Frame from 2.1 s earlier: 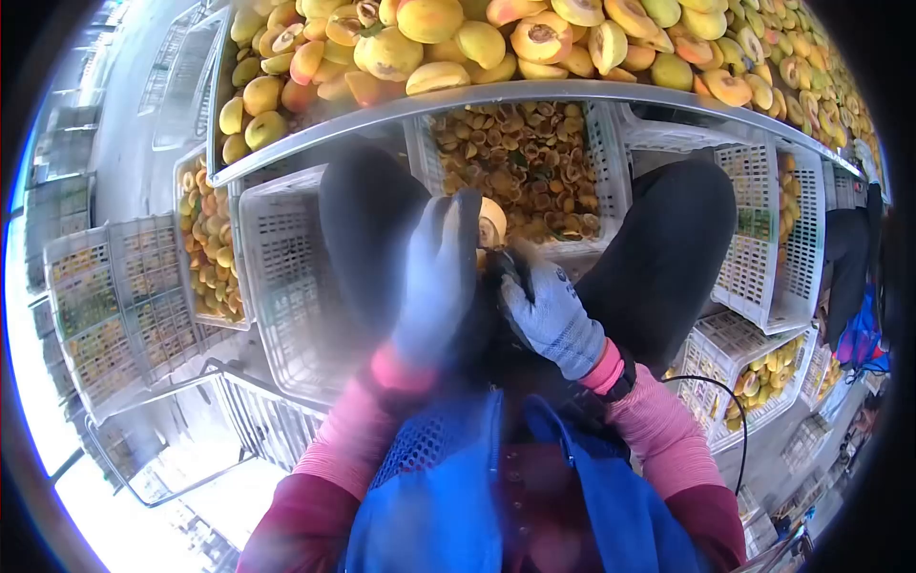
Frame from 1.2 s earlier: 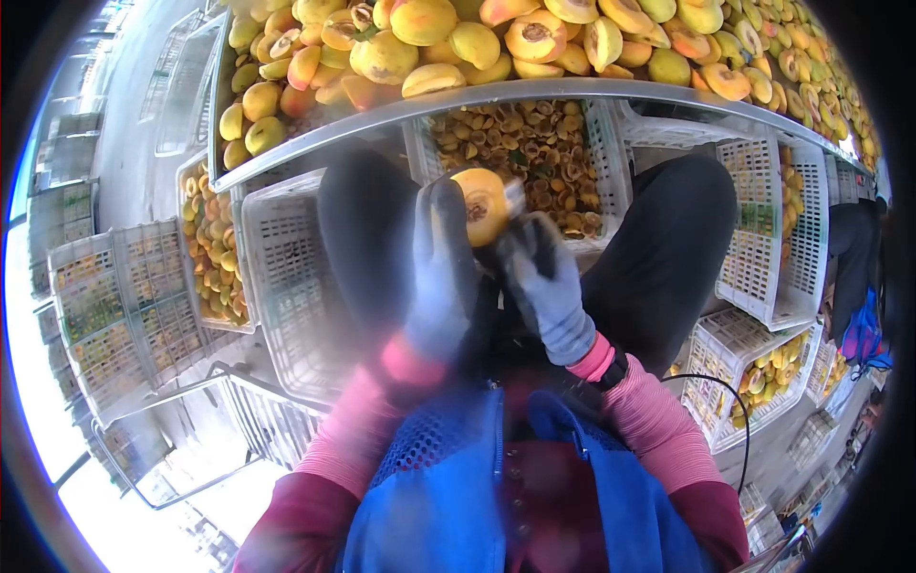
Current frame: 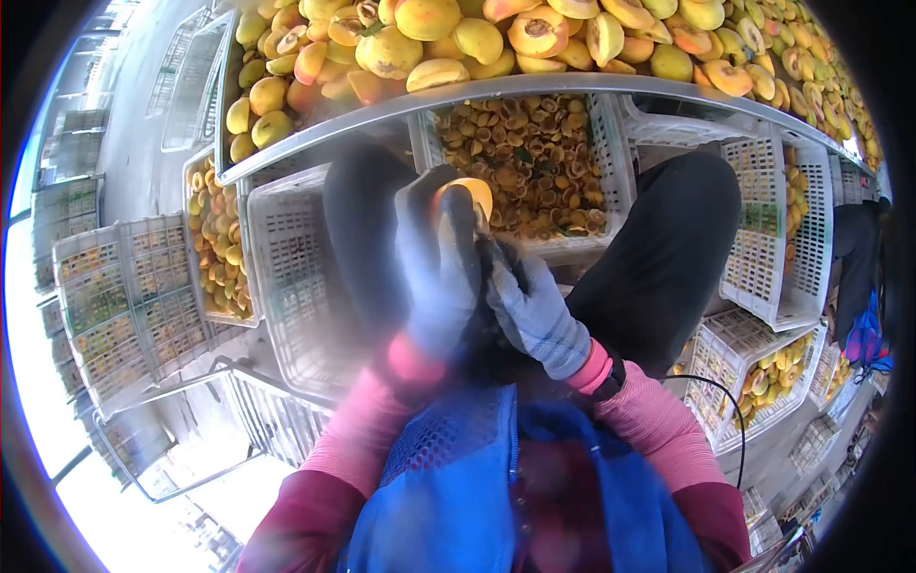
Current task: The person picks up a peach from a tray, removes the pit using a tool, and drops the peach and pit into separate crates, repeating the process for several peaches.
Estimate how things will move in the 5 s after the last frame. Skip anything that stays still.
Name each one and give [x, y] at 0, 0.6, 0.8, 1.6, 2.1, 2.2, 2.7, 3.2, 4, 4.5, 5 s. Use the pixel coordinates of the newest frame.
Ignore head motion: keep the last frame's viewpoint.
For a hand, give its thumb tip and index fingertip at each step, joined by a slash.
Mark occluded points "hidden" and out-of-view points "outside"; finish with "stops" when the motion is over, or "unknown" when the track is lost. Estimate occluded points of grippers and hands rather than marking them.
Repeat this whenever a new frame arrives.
metal pitting tool: [485, 236] [502, 235] [500, 238] [501, 230] [501, 235] [502, 235] [502, 238] [488, 244] [536, 214] [519, 210] [519, 178]
yellow peach half: [465, 205] [494, 211] [492, 210] [491, 211] [491, 211] [494, 213] [494, 221] [474, 227] [447, 234] hidden hidden
yellow peach half: [426, 14] [426, 14] [426, 14] [426, 14] [426, 14] [426, 14] [426, 14] [426, 14] [426, 14] [426, 14] [489, 150]
left hand: [453, 196]/[447, 175] [505, 231]/[482, 174] [494, 220]/[471, 174] [498, 211]/[488, 176] [487, 186]/[495, 195] [490, 192]/[497, 193] [496, 207]/[501, 197] [479, 214]/[485, 197] [416, 210]/[445, 207] [374, 94]/[336, 61] [506, 148]/[497, 120]
right hand: [482, 273]/[479, 253] [507, 262]/[515, 236] [506, 267]/[520, 235] [501, 259]/[502, 221] [502, 251]/[497, 239] [506, 251]/[495, 244] [501, 252]/[494, 288] [505, 245]/[485, 294] [568, 229]/[549, 272] [526, 225]/[516, 251] [532, 220]/[528, 179]

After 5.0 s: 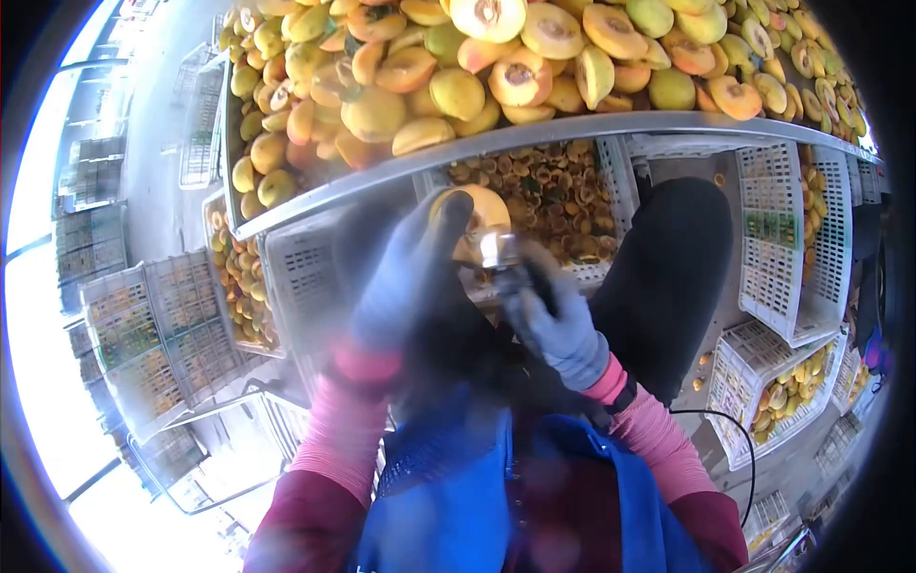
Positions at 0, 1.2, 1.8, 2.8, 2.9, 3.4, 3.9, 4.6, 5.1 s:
metal pitting tool: [499, 258] [486, 307] [502, 304] [490, 291] [507, 285] [517, 255] [508, 207] [488, 248] [465, 298]
yellow peach half: [474, 222] [481, 268] [493, 273] [432, 288] [354, 299] hidden hidden hidden hidden
yellow peach half: [375, 113] [375, 113] [375, 113] [375, 113] [375, 113] [379, 112] [468, 245] [460, 267] [459, 271]
left hand: [481, 234]/[474, 199] [453, 280]/[457, 259] [484, 273]/[493, 255] [387, 279]/[414, 272] [333, 309]/[321, 281] [384, 140]/[383, 66] [436, 225]/[467, 225] [455, 266]/[459, 253] [413, 268]/[450, 262]
right hand: [511, 301]/[510, 256] [487, 326]/[505, 309] [513, 311]/[491, 358] [517, 297]/[498, 334] [513, 289]/[496, 317] [525, 260]/[508, 291] [485, 258]/[483, 222] [478, 299]/[485, 274] [467, 330]/[491, 313]

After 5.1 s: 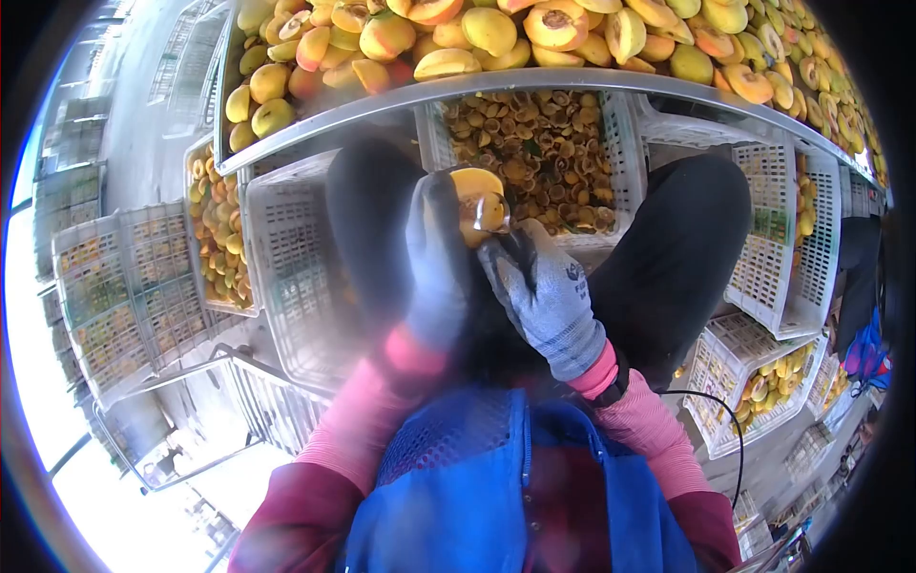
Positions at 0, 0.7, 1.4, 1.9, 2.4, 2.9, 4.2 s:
metal pitting tool: [491, 222] [540, 185] [507, 231] [508, 237] [518, 228] [515, 227] [518, 209]
yellow peach half: [477, 202] [497, 197] [494, 203] [500, 207] [499, 200] [499, 198] hidden
left hand: [433, 184]/[471, 187] [497, 192]/[491, 177] [464, 196]/[473, 181] [497, 184]/[497, 195] [497, 189]/[495, 184] [492, 186]/[494, 175] [317, 177]/[280, 158]
right hand: [491, 256]/[517, 242] [511, 229]/[524, 209] [503, 253]/[516, 236] [508, 272]/[508, 244] [520, 246]/[514, 225] [506, 253]/[503, 228] [532, 218]/[510, 252]

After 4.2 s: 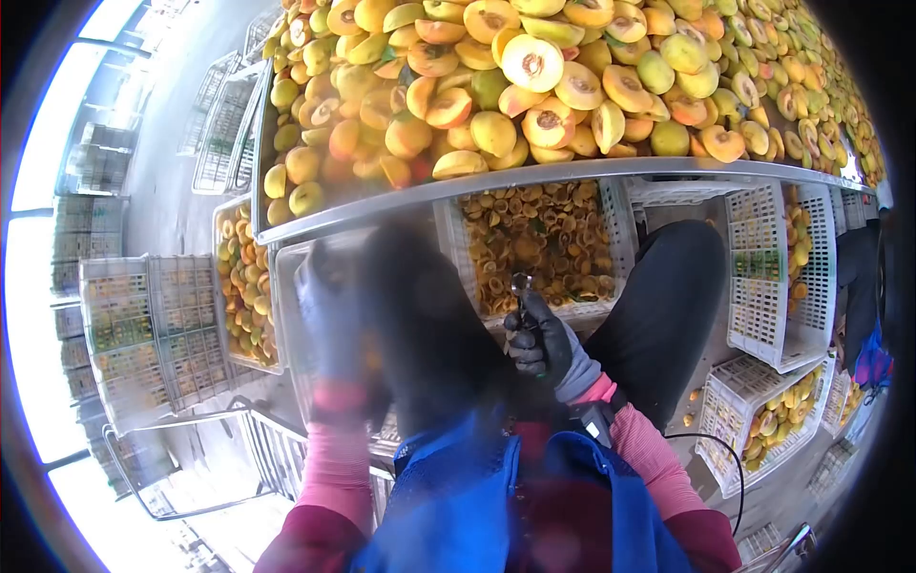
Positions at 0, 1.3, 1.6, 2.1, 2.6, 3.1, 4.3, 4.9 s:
metal pitting tool: [521, 289] [499, 291] [503, 310] [537, 292] [539, 261] [557, 230] [521, 317] [539, 293]
yellow peach half: [492, 132] [496, 273] [501, 286] [478, 292] hidden hidden hidden hidden
yellow peach half: [459, 165] [459, 165] [459, 165] [459, 165] [466, 158] [502, 257] [508, 295] [400, 267]
left hand: [353, 261]/[322, 242] [475, 259]/[481, 248] [490, 270]/[494, 259] [455, 266]/[466, 267] [463, 169]/[447, 142] [504, 260]/[494, 226] [514, 287]/[513, 272] [389, 265]/[380, 242]
right hand: [533, 296]/[515, 325] [501, 319]/[512, 296] [500, 337]/[509, 306] [554, 299]/[548, 340] [541, 266]/[524, 296] [532, 264]/[528, 253] [532, 319]/[518, 365] [550, 293]/[533, 316]

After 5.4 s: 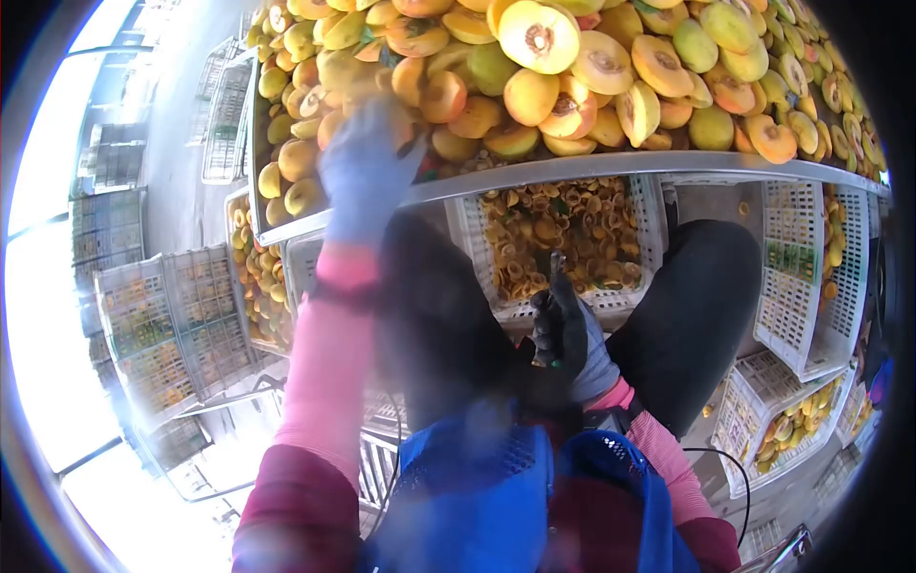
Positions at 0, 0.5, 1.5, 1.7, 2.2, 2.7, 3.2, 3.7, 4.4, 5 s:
metal pitting tool: [557, 268] [497, 301] [522, 332] [537, 326] [532, 291] [544, 258] [570, 258] [539, 276] [512, 338] [518, 346]
peach half with leaf: [384, 122] [489, 276] [527, 303] [498, 305] hidden hidden hidden hidden hidden hidden
red-yellow peach half: [389, 169] [389, 169] [389, 169] [389, 169] [389, 169] [391, 167] [389, 168] [494, 292] [506, 326] [517, 321]
peach pit with flesh: hidden hidden [519, 319] [535, 312] [529, 277] [541, 248] [566, 248] [542, 268] hidden hidden
left hand: [421, 138]/[392, 99] [478, 271]/[479, 250] [522, 299]/[537, 286] [508, 319]/[502, 283] [347, 250]/[318, 233] [404, 173]/[384, 155] [410, 183]/[385, 155] [483, 288]/[489, 251] [499, 298]/[520, 300] [503, 297]/[528, 311]
right hand: [558, 281]/[540, 305] [504, 330]/[506, 293] [537, 330]/[519, 379] [556, 322]/[548, 370] [548, 287]/[516, 313] [551, 262]/[520, 287] [580, 263]/[539, 288] [523, 311]/[516, 312] [510, 363]/[512, 333] [529, 343]/[508, 393]

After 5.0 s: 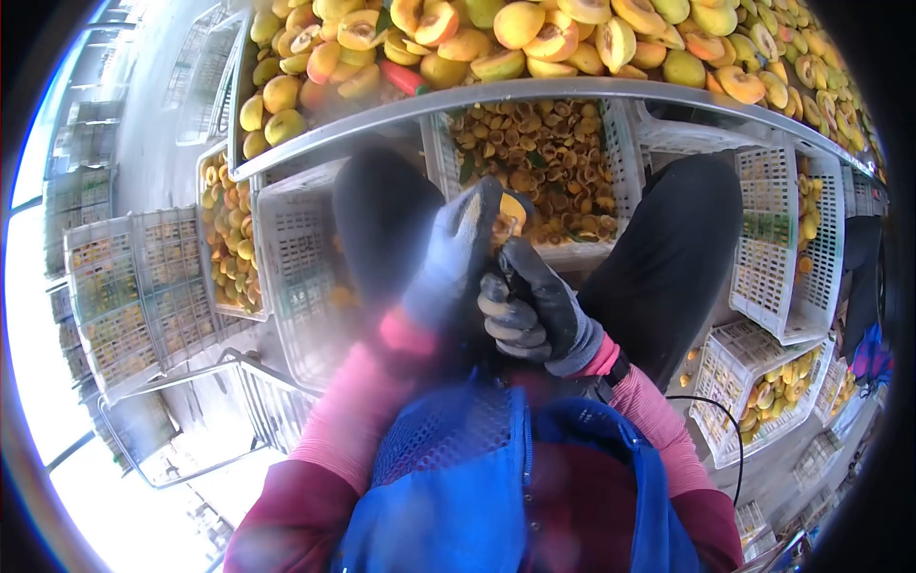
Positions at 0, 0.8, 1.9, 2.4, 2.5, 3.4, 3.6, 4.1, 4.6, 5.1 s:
metal pitting tool: [508, 239] [527, 203] hidden [519, 174] [537, 175] [476, 240] [484, 252] [529, 226] [532, 191] [593, 147]
yellow peach half: hidden hidden hidden [476, 231] [469, 212] [471, 217] [478, 220] [369, 206] hidden hidden
pale yellow peach half: outside outside outside outside outside hidden hidden hidden outside [529, 14]
peach pit with flesh: [504, 226] [522, 191] hidden [516, 155] [538, 157] hidden hidden hidden hidden hidden
left hand: [492, 187]/[516, 210] [449, 38]/[443, 14] [451, 29]/[464, 15] [469, 248]/[478, 183] [479, 270]/[436, 174] [463, 227]/[445, 188] [471, 238]/[453, 194] [337, 195]/[359, 188] outside [534, 13]/outside
right hand: [519, 240]/[499, 292] [536, 206]/[521, 227] [531, 247]/[527, 249] [517, 194]/[496, 224] [520, 197]/[499, 217] [484, 267]/[491, 241] [484, 269]/[483, 262] [543, 225]/[529, 263] [546, 190]/[520, 231] [575, 157]/[561, 181]

